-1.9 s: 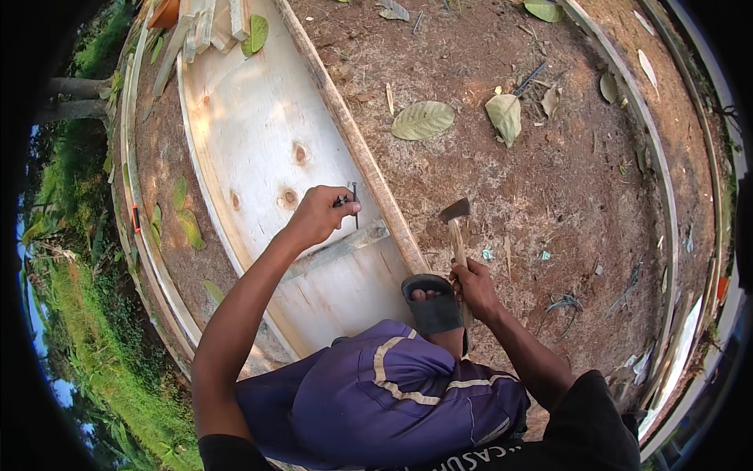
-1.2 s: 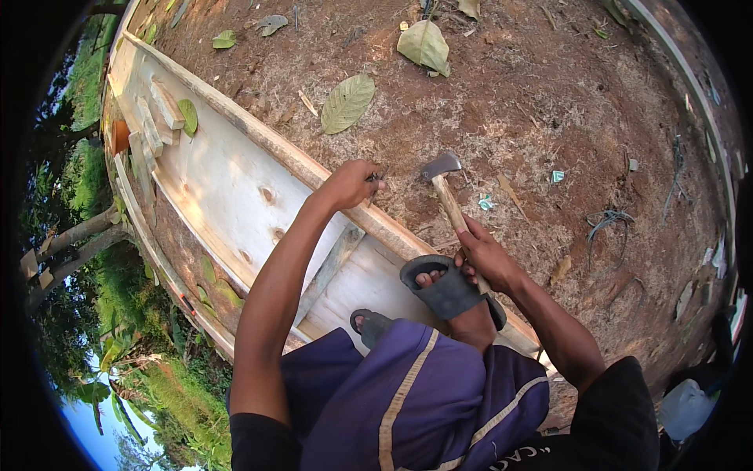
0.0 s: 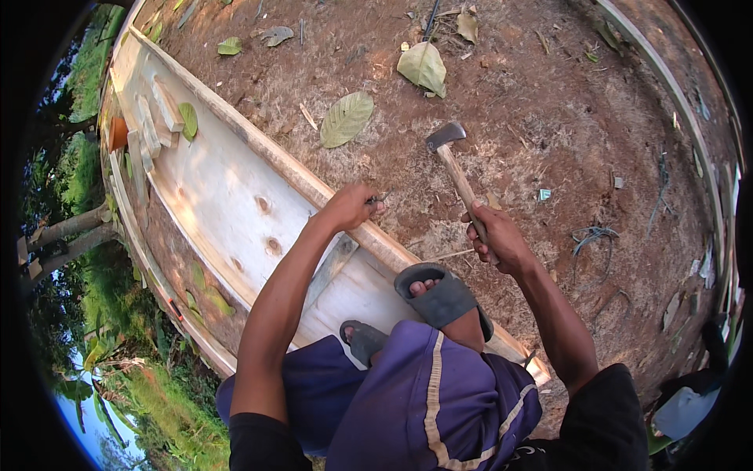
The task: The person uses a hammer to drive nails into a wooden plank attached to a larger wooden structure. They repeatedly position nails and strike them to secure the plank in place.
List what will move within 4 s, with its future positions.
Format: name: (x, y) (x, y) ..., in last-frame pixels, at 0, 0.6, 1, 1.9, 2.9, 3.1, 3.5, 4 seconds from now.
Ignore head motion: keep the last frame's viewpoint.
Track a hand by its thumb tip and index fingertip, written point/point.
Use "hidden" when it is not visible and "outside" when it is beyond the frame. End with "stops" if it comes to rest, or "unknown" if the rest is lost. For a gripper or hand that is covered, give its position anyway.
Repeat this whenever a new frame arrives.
hatchet with wooden handle: (461, 181) (509, 158) (503, 163) (485, 171) (511, 148) (515, 162) (593, 128) (588, 129)
bunch of long steel nails: (371, 200) (371, 201) (370, 202) (366, 205) (322, 259) (326, 256) (322, 262) (321, 263)
left hand: (381, 206)/(370, 207) (380, 207)/(370, 206) (380, 207)/(370, 208) (376, 209)/(367, 206) (343, 279)/(318, 267) stops
right hand: (477, 204)/(466, 223) (508, 179)/(494, 199) (511, 179)/(498, 201) (495, 192)/(487, 215) (516, 176)/(508, 196) (509, 190)/(497, 205) (579, 147)/(564, 156) (579, 145)/(563, 155)

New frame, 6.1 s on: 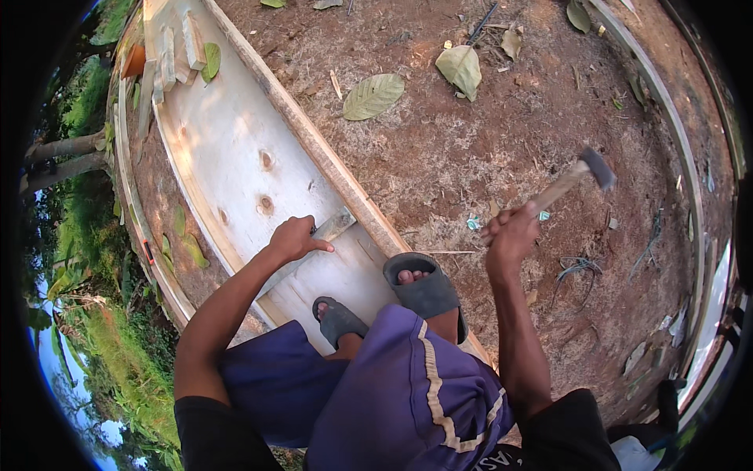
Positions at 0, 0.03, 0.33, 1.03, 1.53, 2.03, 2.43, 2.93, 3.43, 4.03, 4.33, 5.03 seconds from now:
hatchet with wooden handle: (558, 191) (445, 203) (629, 165) (468, 190) (565, 196) (509, 181) (422, 208) (581, 155) (485, 180) (466, 201) (659, 188) (577, 196)
right hand: (585, 196)/(570, 199) (530, 209)/(517, 216) (611, 184)/(597, 190) (509, 215)/(499, 217) (553, 198)/(537, 203) (516, 216)/(497, 234) (429, 237)/(421, 250) (584, 178)/(563, 187) (482, 215)/(474, 230) (468, 231)/(460, 248) (637, 187)/(623, 184) (558, 193)/(544, 194)

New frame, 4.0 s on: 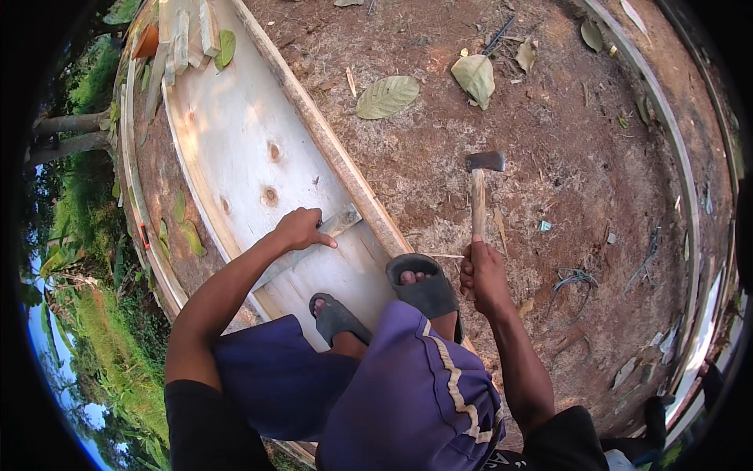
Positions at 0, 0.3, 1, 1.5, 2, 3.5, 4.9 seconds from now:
hatchet with wooden handle: (479, 210) (663, 212) (585, 214) (645, 201) (632, 185) (377, 195) (356, 229)
bunch of long steel nails: (319, 221) (321, 222) (323, 219) (323, 219) (320, 220) (346, 245) (242, 299)
single steel nail: hidden hidden hidden hidden hidden (366, 244) (243, 289)
left hand: (336, 249)/(314, 227) (337, 247)/(313, 228) (340, 245)/(315, 226) (340, 245)/(315, 226) (339, 246)/(314, 228) (347, 225)/(355, 217) (256, 296)/(260, 299)
right hand: (479, 239)/(469, 255) (642, 209)/(630, 206) (567, 209)/(554, 209) (619, 200)/(604, 195) (615, 195)/(606, 195) (376, 255)/(387, 250) (382, 256)/(399, 260)

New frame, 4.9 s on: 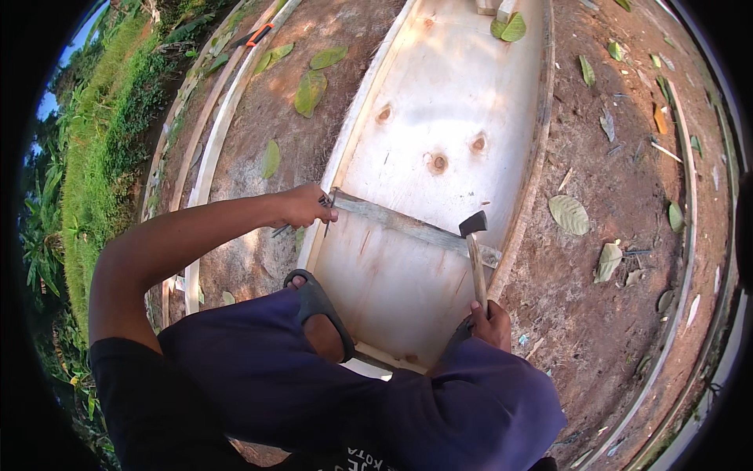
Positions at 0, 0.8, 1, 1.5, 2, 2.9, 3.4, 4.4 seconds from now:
hatchet with wooden handle: (476, 265) (464, 232) (459, 230) (464, 232) (318, 158) (246, 155) (233, 150) (246, 147)
bunch of long steel nails: (322, 203) (304, 229) (315, 202) (325, 196) (335, 193) (343, 196) (340, 196) (390, 238)
single steel nail: (333, 197) (310, 214) (325, 197) (332, 194) (341, 187) stops
left hand: (343, 217)/(336, 220) (309, 209)/(314, 214) (321, 193)/(325, 198) (329, 188)/(333, 194) (338, 186)/(343, 193) (342, 187)/(348, 192) (339, 189)/(345, 196) (387, 239)/(391, 244)
right hand: (478, 303)/(479, 314) (487, 243)/(513, 236) (477, 239)/(501, 233) (482, 247)/(507, 233) (330, 161)/(347, 153) (251, 149)/(264, 139) (239, 147)/(253, 139) (252, 150)/(267, 138)

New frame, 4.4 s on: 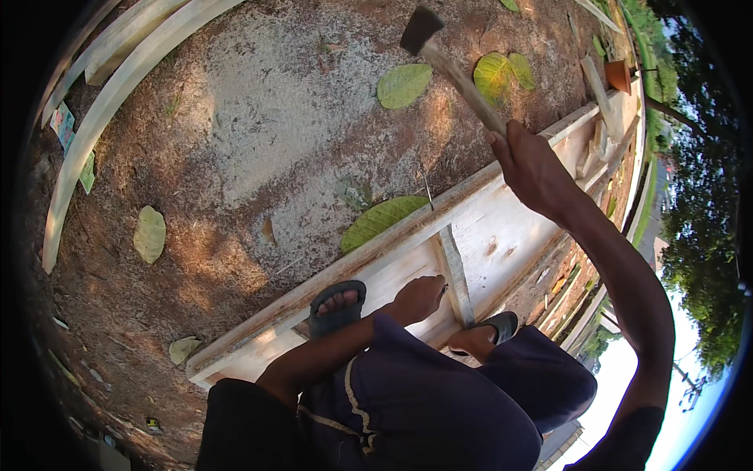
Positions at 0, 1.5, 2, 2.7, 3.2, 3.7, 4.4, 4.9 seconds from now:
hatchet with wooden handle: (461, 85) (604, 34) (544, 121) (470, 212) (494, 111) (606, 65) (461, 219) (463, 209)
bunch of long steel nails: (445, 287) (435, 274) stops
left hand: (447, 291)/(438, 289) (440, 272)/(432, 276) (439, 271)/(430, 276) (439, 268)/(429, 272) stops
right hand: (497, 146)/(515, 160) (553, 70)/(548, 97) (563, 60)/(556, 89) (503, 211)/(514, 221) (530, 156)/(534, 168) (554, 112)/(553, 133) (485, 236)/(505, 239) (500, 232)/(507, 230)

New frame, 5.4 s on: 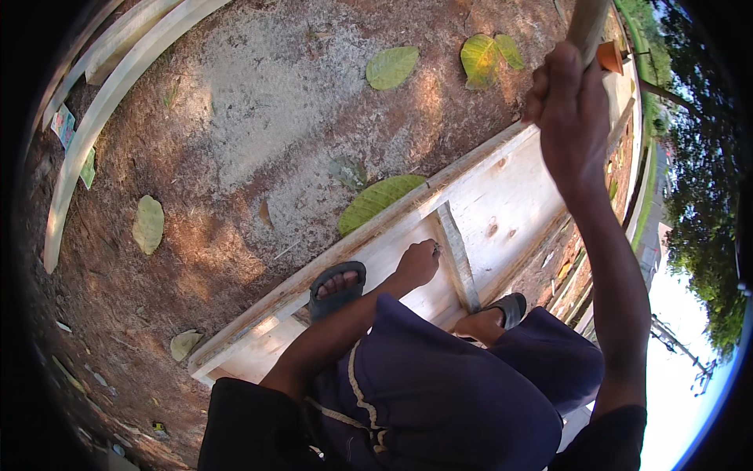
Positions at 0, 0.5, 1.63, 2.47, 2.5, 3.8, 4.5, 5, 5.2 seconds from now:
hatchet with wooden handle: (587, 24) hidden hidden (488, 146) (502, 116) (464, 168) (426, 138) (528, 128) (517, 113)
bunch of long steel nails: (437, 251) (442, 255) (433, 247) (434, 250) (431, 249) (415, 247) hidden hidden hidden
left hand: (442, 250)/(434, 255) (441, 250)/(433, 255) (439, 248)/(429, 255) (443, 249)/(433, 254) (440, 248)/(431, 252) (433, 231)/(434, 236) (433, 158)/(427, 153) (522, 142)/(519, 124) (513, 127)/(510, 110)
right hand: (534, 88)/(537, 113) (644, 2)/(629, 25) (653, 33)/(633, 58) (515, 197)/(528, 208) (539, 164)/(545, 181) (498, 225)/(507, 229) (489, 263)/(493, 260) (525, 277)/(527, 274) (512, 264)/(512, 257)

